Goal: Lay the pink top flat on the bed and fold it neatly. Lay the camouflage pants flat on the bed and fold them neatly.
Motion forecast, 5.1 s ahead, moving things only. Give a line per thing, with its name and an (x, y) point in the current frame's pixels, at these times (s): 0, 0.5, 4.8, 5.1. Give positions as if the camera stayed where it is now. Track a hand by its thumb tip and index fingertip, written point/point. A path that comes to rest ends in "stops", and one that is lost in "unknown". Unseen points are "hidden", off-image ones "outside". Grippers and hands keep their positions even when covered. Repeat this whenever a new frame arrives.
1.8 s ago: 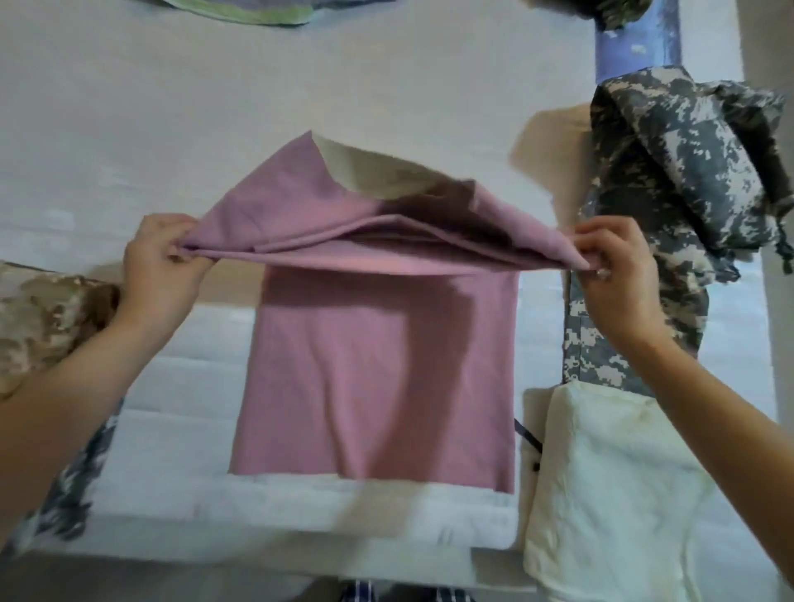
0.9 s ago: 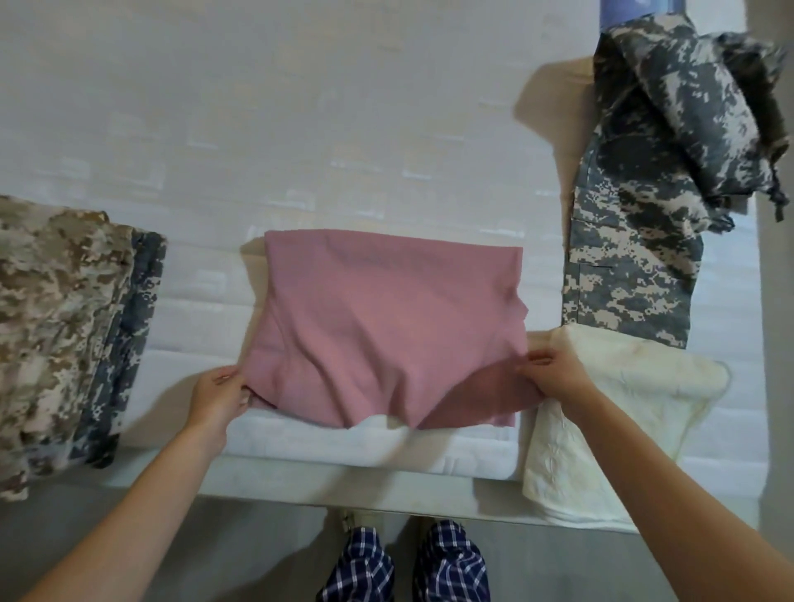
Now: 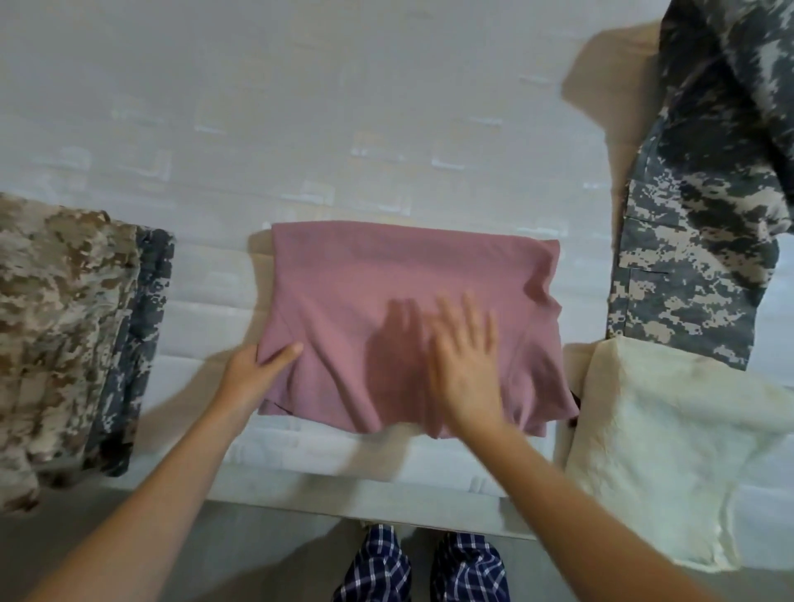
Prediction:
pink top: (412, 325) (406, 330) (514, 341) (514, 341)
left hand: (304, 344)/(292, 343) (354, 403)/(357, 390) outside outside
right hand: (435, 348)/(429, 312) (373, 336)/(356, 323) outside outside

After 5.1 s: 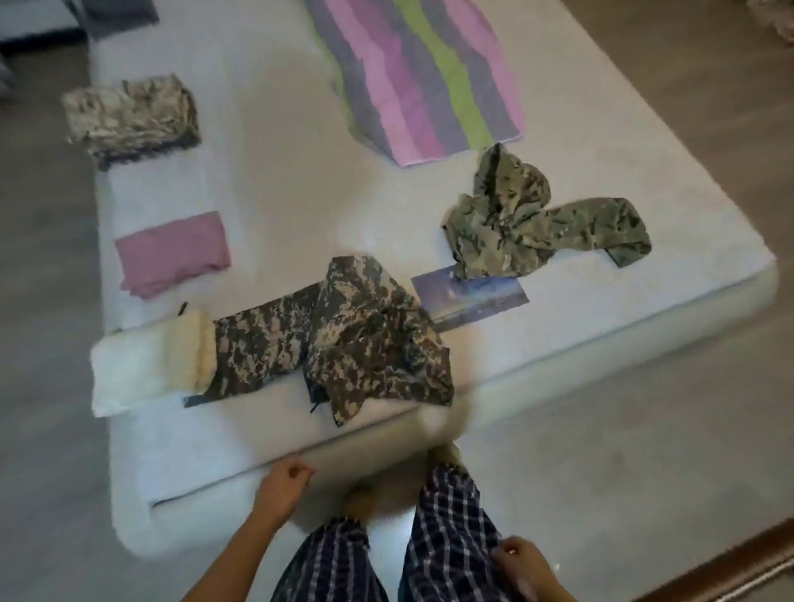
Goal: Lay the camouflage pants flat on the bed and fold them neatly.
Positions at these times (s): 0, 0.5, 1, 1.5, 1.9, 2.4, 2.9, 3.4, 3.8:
gray digital camouflage pants: (345, 341) (345, 341) (357, 333) (375, 329) (358, 233) (352, 83) outside (391, 55) (359, 60)
left hand: (306, 474)/(314, 478) (346, 428)/(331, 426) (298, 396)/(280, 401) (304, 362)/(279, 332) outside unknown
right hand: (491, 544)/(492, 560) (445, 393)/(456, 383) (473, 349)/(480, 342) (439, 165)/(422, 166) outside outside unknown

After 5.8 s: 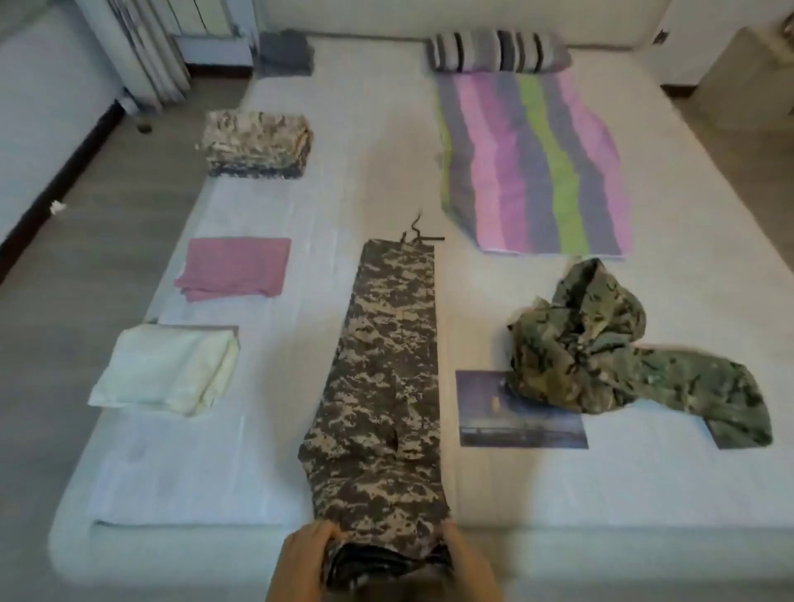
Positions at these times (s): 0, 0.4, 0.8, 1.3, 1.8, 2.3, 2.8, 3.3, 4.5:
gray digital camouflage pants: hidden (380, 414) (385, 391) (387, 400) (389, 403) (388, 448) (404, 441) (424, 453) (419, 442)

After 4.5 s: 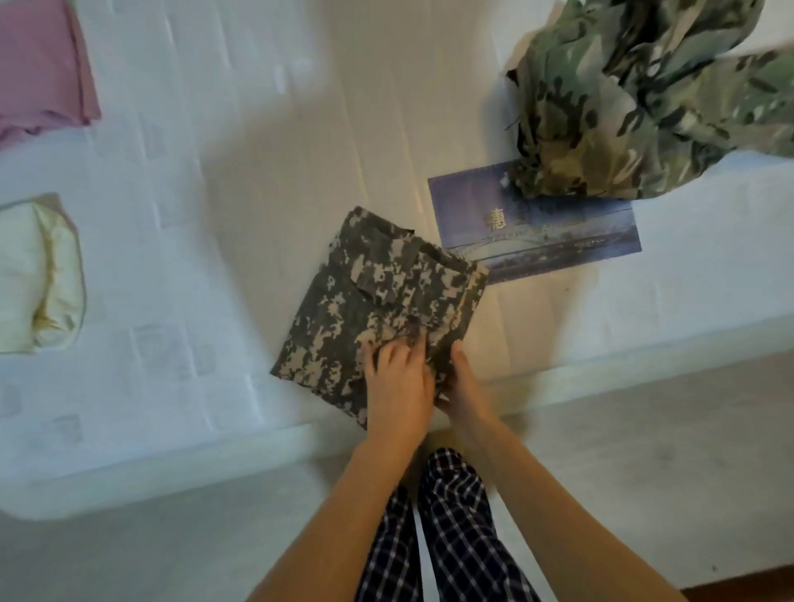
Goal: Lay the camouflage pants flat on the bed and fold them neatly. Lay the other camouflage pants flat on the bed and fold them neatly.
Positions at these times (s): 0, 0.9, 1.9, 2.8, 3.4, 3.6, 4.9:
gray digital camouflage pants: (378, 310) (334, 327) (403, 309) stops
green multicam camouflage pants: (639, 99) (639, 99) (673, 71) (765, 239) hidden hidden hidden
left hand: (428, 362)/(417, 324) (311, 328)/(279, 311) (585, 139)/(515, 133) (581, 337)/(575, 327) unknown
right hand: (448, 339)/(425, 341) (392, 287)/(414, 277) (635, 132)/(649, 91) outside unknown

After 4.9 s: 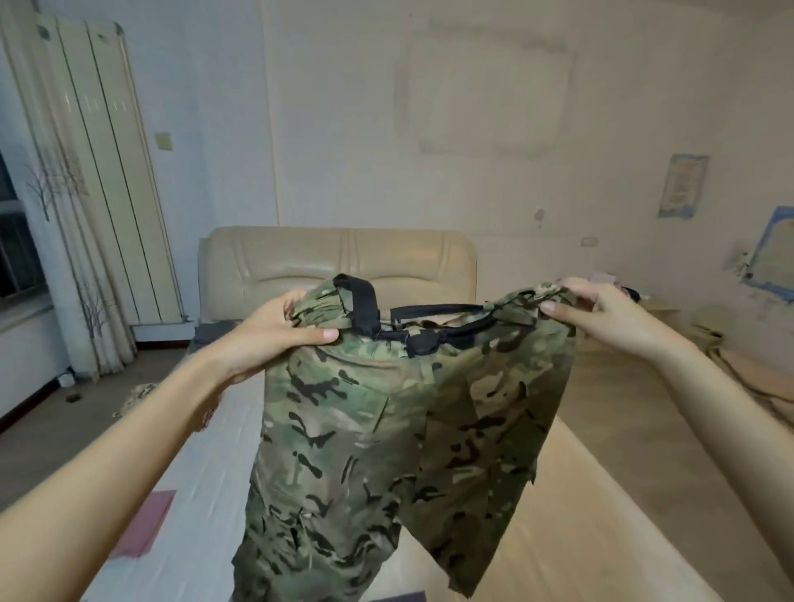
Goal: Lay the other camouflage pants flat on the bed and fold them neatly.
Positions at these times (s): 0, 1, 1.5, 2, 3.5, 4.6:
green multicam camouflage pants: (397, 434) (430, 492) (392, 472) (398, 439) outside outside
left hand: (334, 336)/(337, 300) (327, 394)/(343, 377) (324, 336)/(351, 330) (387, 348)/(384, 339) outside outside
right hand: (542, 299)/(533, 305) (528, 381)/(510, 381) (431, 362)/(414, 353) (468, 329)/(456, 324) outside outside

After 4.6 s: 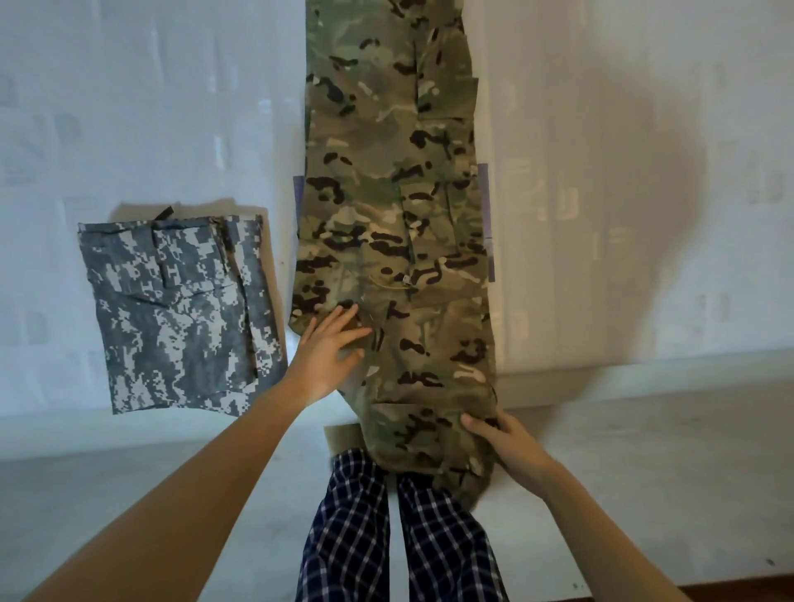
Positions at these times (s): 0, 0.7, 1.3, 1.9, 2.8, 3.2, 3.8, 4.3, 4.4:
green multicam camouflage pants: (395, 248) (386, 163) (439, 233) (487, 240) (491, 235) (561, 257) (560, 261) (475, 257) (473, 278)
left hand: (362, 347)/(370, 322) (336, 295)/(335, 296) (451, 364)/(441, 346) (348, 232)/(333, 245) (323, 184)/(311, 195) (501, 283)/(536, 243) (432, 230)/(389, 216) (374, 208)/(383, 194) (416, 241)/(436, 203)
right hand: (460, 418)/(456, 412) (456, 280)/(483, 270) (608, 303)/(653, 303) (676, 242)/(717, 231) (553, 254)/(615, 224) (579, 261)/(609, 228) (683, 291)/(701, 306) (560, 332)/(558, 303) (508, 327)/(509, 305)

